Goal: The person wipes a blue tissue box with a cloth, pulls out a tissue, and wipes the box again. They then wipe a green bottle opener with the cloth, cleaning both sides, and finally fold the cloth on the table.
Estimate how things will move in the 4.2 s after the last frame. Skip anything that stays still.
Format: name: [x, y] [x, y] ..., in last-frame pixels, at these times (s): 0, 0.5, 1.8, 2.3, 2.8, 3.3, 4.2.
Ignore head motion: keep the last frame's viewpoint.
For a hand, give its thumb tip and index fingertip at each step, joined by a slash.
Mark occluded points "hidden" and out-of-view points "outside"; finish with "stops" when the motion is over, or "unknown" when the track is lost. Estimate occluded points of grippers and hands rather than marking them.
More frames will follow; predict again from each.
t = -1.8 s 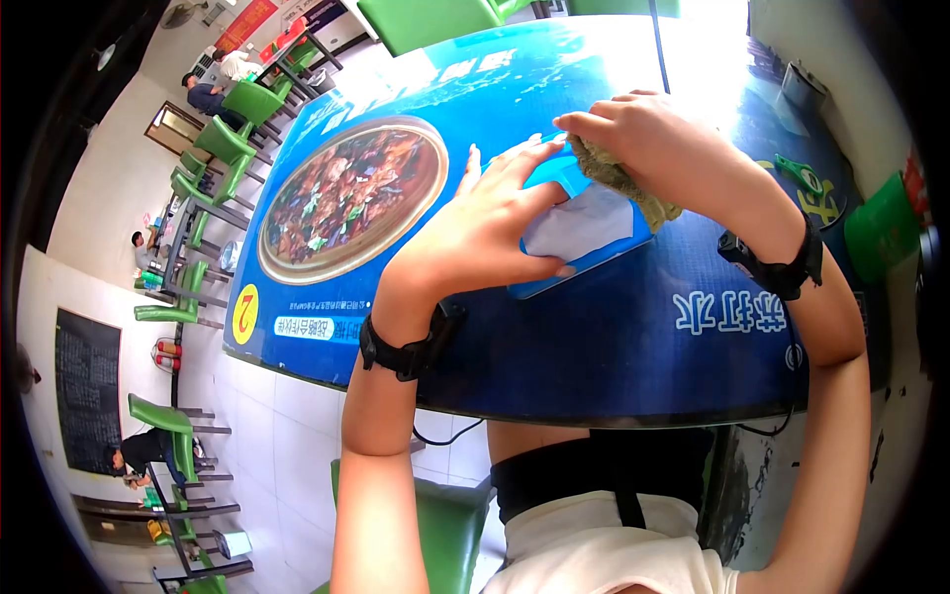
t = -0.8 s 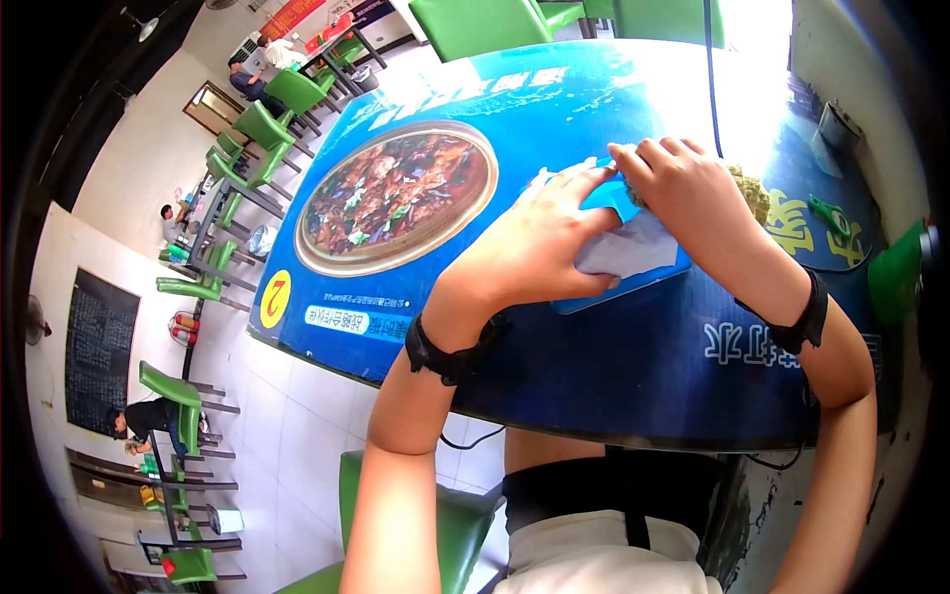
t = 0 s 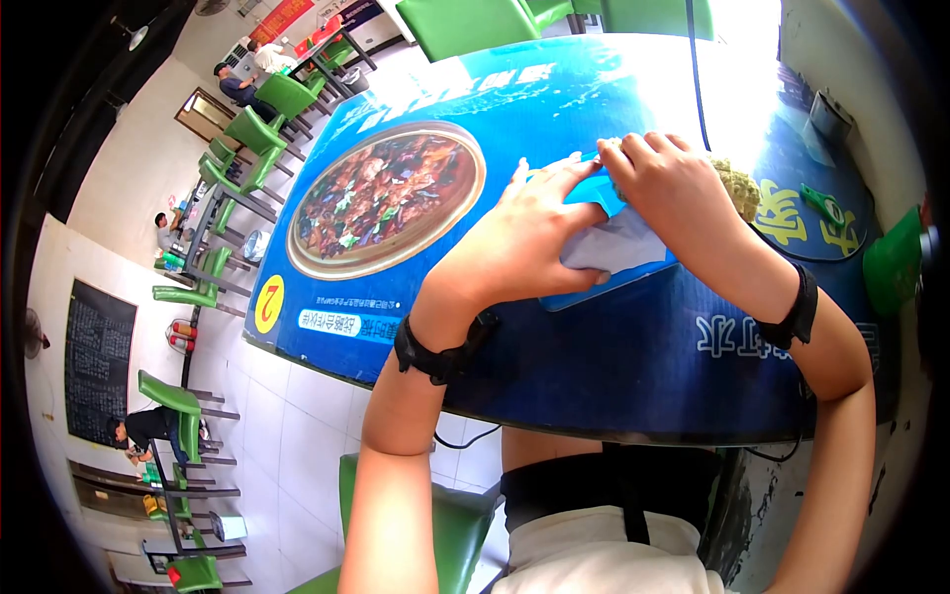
blue tissue box: [607, 235] [603, 234] [592, 229] [607, 237] [537, 154] [517, 77] [491, 119]
olive green cloth: [733, 189] [734, 187] [680, 178] [667, 132] [552, 157] [557, 155] [632, 174]
left hand: [598, 270]/[599, 217] [620, 249]/[612, 206] [624, 259]/[634, 208] [610, 253]/[614, 190] [530, 167]/[508, 139] [458, 107]/[470, 101] [376, 122]/[428, 80]
right hand: [631, 174]/[623, 154] [626, 178]/[623, 157] [661, 135]/[638, 124] [681, 60]/[665, 38] [619, 214]/[539, 190] [596, 217]/[545, 217] [626, 146]/[607, 124]

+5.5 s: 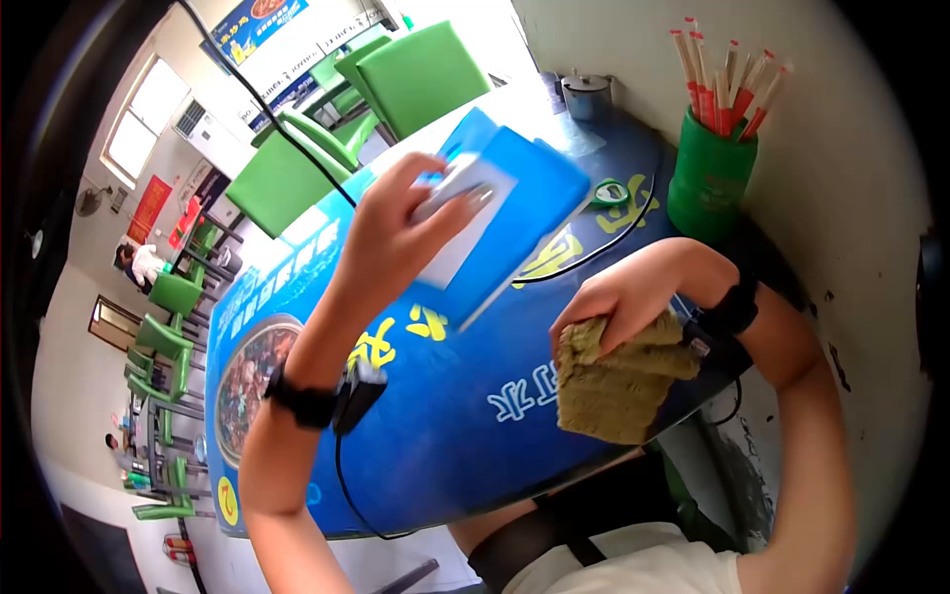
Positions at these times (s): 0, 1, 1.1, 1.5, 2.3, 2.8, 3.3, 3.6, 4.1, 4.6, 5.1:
blue tissue box: [493, 215] [624, 131] [613, 124] stops
olive green cloth: [616, 379] [610, 388] [609, 391] [591, 396] [396, 364] [297, 356] [338, 359] [327, 371] [347, 382] [347, 376] [306, 309]
green bottle opener: [606, 195] [606, 195] [606, 195] [513, 224] [263, 330] [269, 333] [313, 341] [312, 333] [296, 348] [281, 362] [280, 368]
left hand: [467, 206]/[447, 191] [636, 121]/[611, 93] [614, 138]/[593, 118] [587, 230]/[580, 221] [275, 353]/[291, 351] [284, 352]/[296, 346] [319, 392]/[332, 374] [274, 379]/[295, 373] [273, 383]/[307, 356] [246, 364]/[280, 346] [240, 368]/[280, 336]
right hand: [602, 364]/[563, 369] [592, 361]/[558, 363] [592, 362]/[557, 362] [584, 365]/[543, 359] [377, 321]/[378, 310] [284, 319]/[278, 343] [318, 356]/[316, 352] [311, 351]/[310, 352] [319, 366]/[323, 377] [319, 353]/[318, 370] [279, 300]/[285, 289]

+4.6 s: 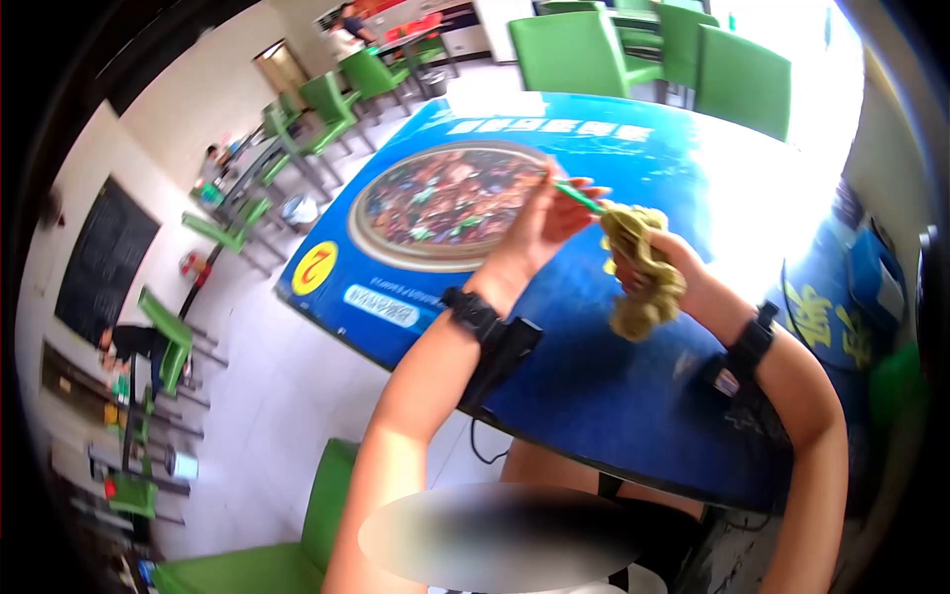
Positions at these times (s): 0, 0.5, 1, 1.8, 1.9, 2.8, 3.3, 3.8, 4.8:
olive green cloth: [641, 270] [686, 187] [619, 209] [603, 281] [606, 286] [581, 334] [588, 334] [592, 330] [594, 325]
green bottle opener: [579, 198] [594, 204] [561, 170] [583, 213] [592, 218] [574, 239] [586, 243] stops
left hand: [545, 165]/[587, 182] [563, 163]/[610, 176] [541, 152]/[584, 158] [570, 193]/[602, 172] [582, 204]/[613, 181] [529, 207]/[594, 184] [559, 208]/[596, 180] [556, 205]/[590, 184] [562, 200]/[595, 180]
right hand: [637, 227]/[610, 238] [682, 156]/[672, 149] [624, 235]/[612, 199] [645, 220]/[597, 237] [632, 239]/[598, 242] [598, 286]/[569, 282] [600, 293]/[570, 288] [599, 290]/[571, 282] [598, 285]/[573, 280]

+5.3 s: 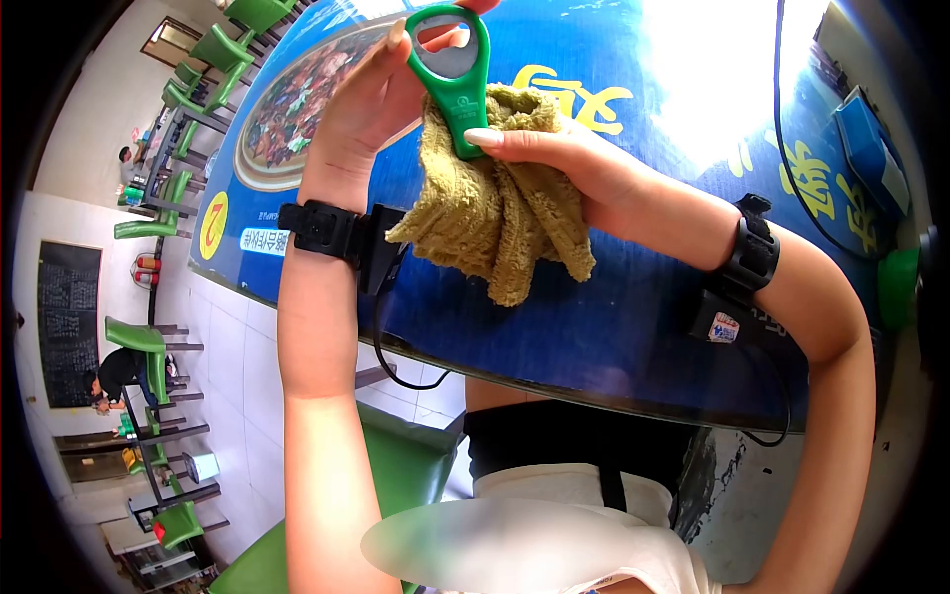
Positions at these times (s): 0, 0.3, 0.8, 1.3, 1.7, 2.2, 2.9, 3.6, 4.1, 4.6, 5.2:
olive green cloth: [497, 200] [503, 196] [504, 199] [513, 185] [528, 191] [536, 210] outside [484, 73] [504, 180] [536, 65] [536, 30]
green bottle opener: [453, 74] [456, 74] [467, 78] [473, 59] [471, 76] [465, 72] [490, 92] [429, 64] [481, 92] outside outside
left hand: [384, 36]/[470, 11] [385, 25]/[466, 16] [413, 26]/[509, 14] [421, 8]/[498, 7] [468, 13]/[464, 45] outside/[499, 24] [455, 10]/[491, 41] outside/[453, 19] [469, 6]/[504, 48] [462, 16]/[536, 34] [471, 11]/[522, 14]
right hand: [481, 138]/[455, 139] [486, 131]/[465, 142] [492, 125]/[463, 131] [488, 107]/[470, 108] [507, 97]/[483, 120] [500, 123]/[488, 142] [553, 4]/outside [477, 107]/[457, 3] [509, 86]/[480, 102] outside outside

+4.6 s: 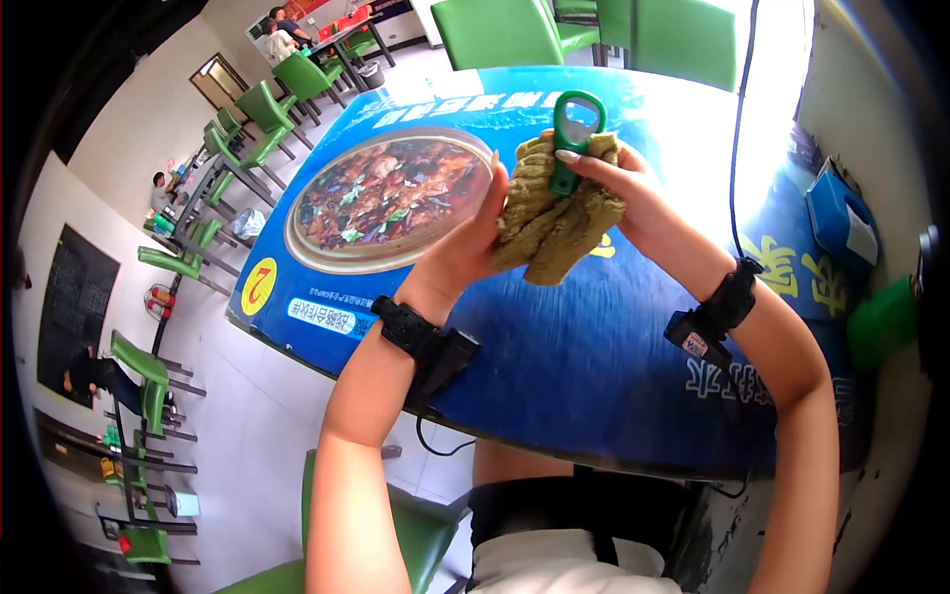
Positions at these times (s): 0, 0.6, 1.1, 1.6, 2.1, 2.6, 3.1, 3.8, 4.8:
olive green cloth: [552, 211] [550, 183] [517, 169] [528, 185] [489, 167] [487, 166] [507, 179] [520, 253] [520, 253]
green bottle opener: [573, 137] [611, 92] [557, 170] [557, 207] [543, 185] [548, 186] [556, 182] [551, 185] [548, 197]
left hand: [506, 172]/[554, 183] [511, 166]/[545, 166] [456, 145]/[515, 143] [514, 178]/[527, 175] [470, 164]/[484, 142] [465, 161]/[491, 147] [486, 165]/[495, 145] [526, 170]/[541, 142] [528, 173]/[544, 153]
right hand: [570, 157]/[557, 146] [621, 99]/[590, 89] [567, 173]/[563, 161] [537, 215]/[547, 244] [541, 204]/[532, 236] [547, 204]/[546, 244] [551, 196]/[554, 238] [548, 201]/[549, 241] [536, 221]/[532, 252]

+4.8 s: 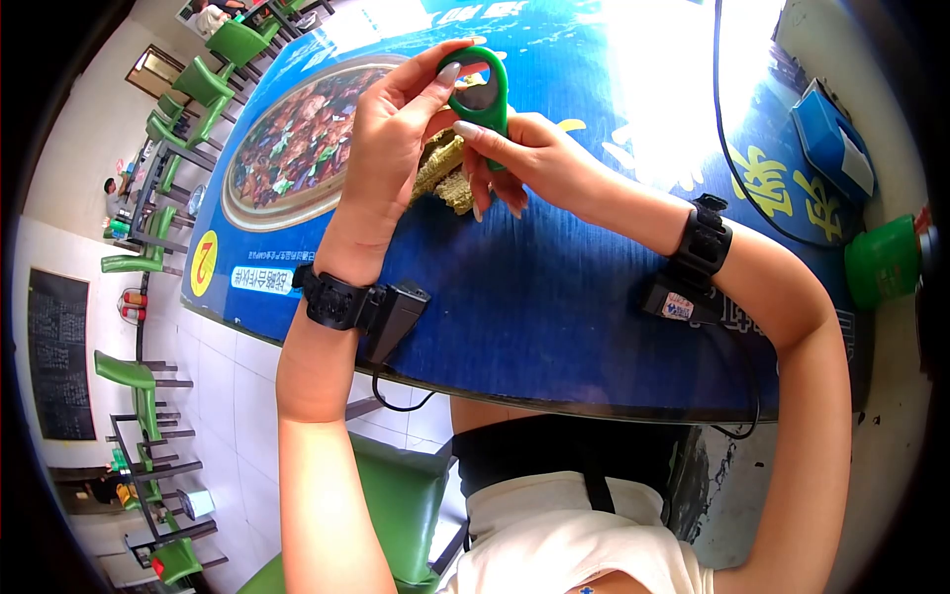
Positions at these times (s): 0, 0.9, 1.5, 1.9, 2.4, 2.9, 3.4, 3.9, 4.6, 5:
green bottle opener: [481, 97] [482, 97] [483, 95] [480, 93] [558, 4] [592, 0] [572, 23] [565, 29] [560, 33] [534, 54]
left hand: [451, 69]/[470, 45] [450, 73]/[470, 44] [451, 71]/[474, 37] [444, 69]/[472, 42] [408, 68]/[458, 36] [412, 62]/[472, 43] [424, 74]/[474, 39] [472, 83]/[473, 36] [446, 81]/[463, 47] [464, 83]/[477, 57]
right hand: [468, 126]/[470, 166] [467, 125]/[473, 170] [470, 124]/[470, 166] [463, 130]/[471, 168] [567, 6]/[581, 31] outside [596, 11]/[602, 47] [595, 18]/[599, 54] [586, 27]/[576, 54] [568, 45]/[518, 23]

